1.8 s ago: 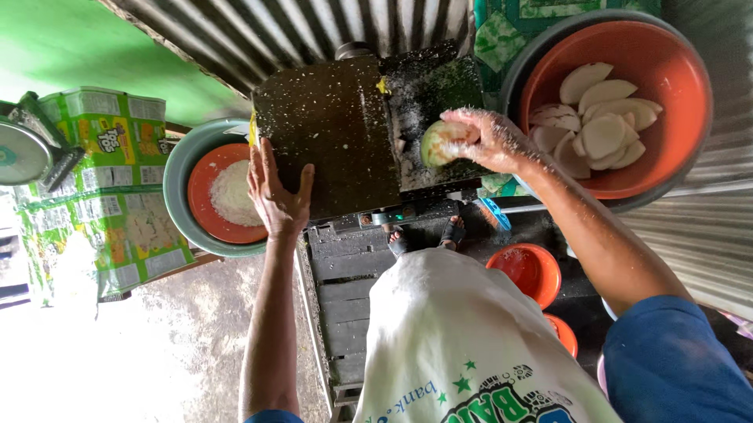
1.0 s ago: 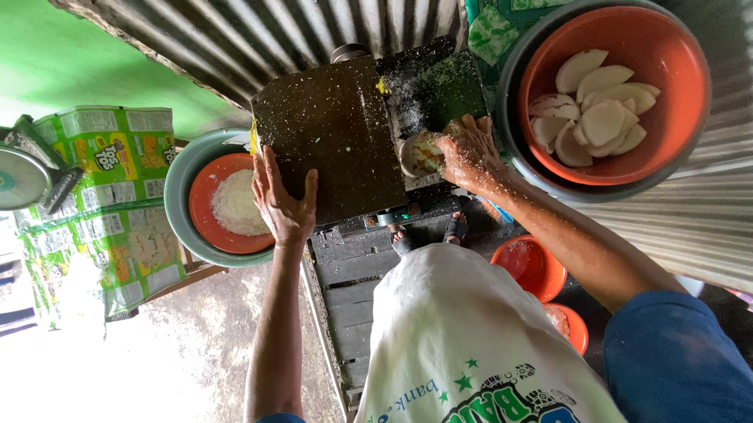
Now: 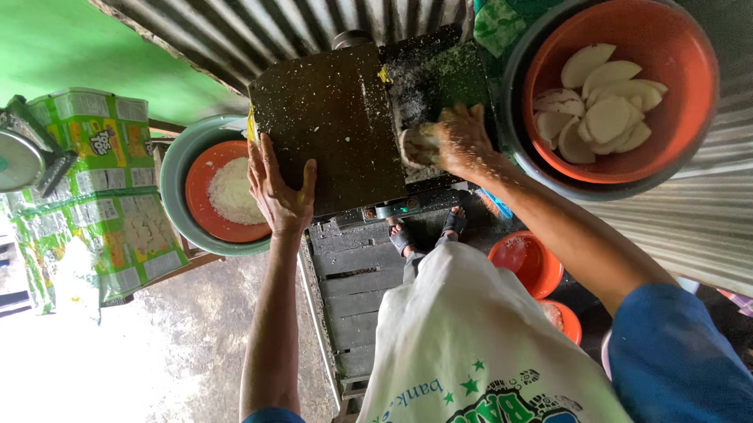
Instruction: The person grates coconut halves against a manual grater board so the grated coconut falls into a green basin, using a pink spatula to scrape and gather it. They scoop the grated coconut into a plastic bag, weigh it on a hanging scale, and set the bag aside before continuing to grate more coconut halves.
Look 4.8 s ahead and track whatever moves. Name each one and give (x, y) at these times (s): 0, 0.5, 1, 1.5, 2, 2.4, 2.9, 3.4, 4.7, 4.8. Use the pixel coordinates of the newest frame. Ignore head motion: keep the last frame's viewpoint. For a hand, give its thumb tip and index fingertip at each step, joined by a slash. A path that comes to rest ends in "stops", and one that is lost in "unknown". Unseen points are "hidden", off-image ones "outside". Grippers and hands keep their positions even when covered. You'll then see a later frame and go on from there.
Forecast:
white coconut piece with greenish-brown patches: (420, 145) (417, 110) (409, 110) (412, 124) stops
right hand: (433, 157)/(431, 134) (440, 122)/(431, 99) (436, 114)/(431, 110) (431, 120)/(431, 110) (427, 120)/(424, 108) (450, 131)/(433, 122) (438, 129)/(435, 110) (425, 120)/(429, 114) (441, 130)/(435, 126) (437, 128)/(427, 121)

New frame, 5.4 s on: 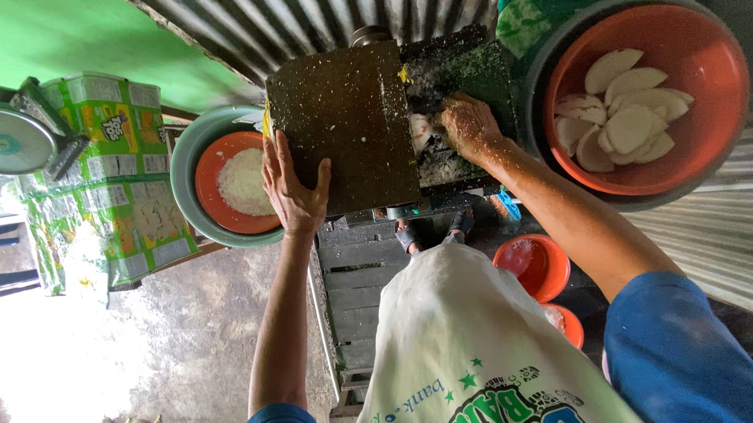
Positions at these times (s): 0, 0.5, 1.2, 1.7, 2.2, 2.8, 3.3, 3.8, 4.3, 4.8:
white coconut piece with orange-brown marks: (592, 152) (592, 152) (592, 152) (592, 152) (592, 152) (591, 152) (603, 133) (495, 127) (443, 135) (438, 136)
right hand: (450, 125)/(443, 124) (438, 128)/(437, 123) (431, 129)/(428, 127) (430, 125)/(428, 128) (422, 129)/(424, 135) (573, 142)/(584, 132) (595, 142)/(600, 115) (513, 129)/(505, 88) (463, 146)/(458, 113) (457, 148)/(459, 125)

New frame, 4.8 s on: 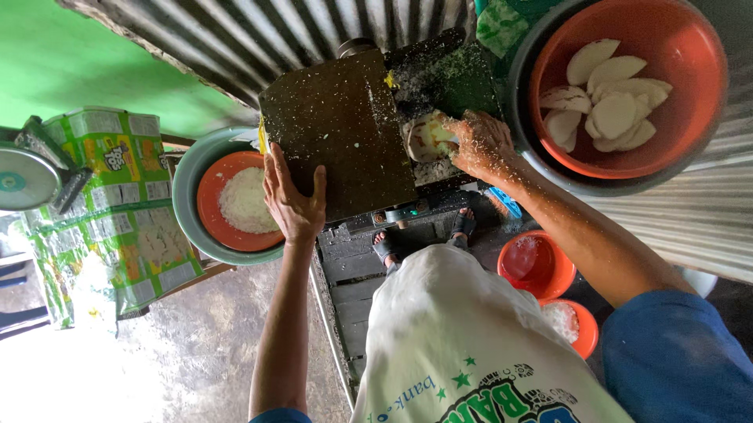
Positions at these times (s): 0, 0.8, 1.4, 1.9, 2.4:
right hand: (449, 147)/(449, 126) (448, 151)/(442, 133) (445, 149)/(441, 131) (439, 143)/(440, 134) (431, 143)/(430, 126)

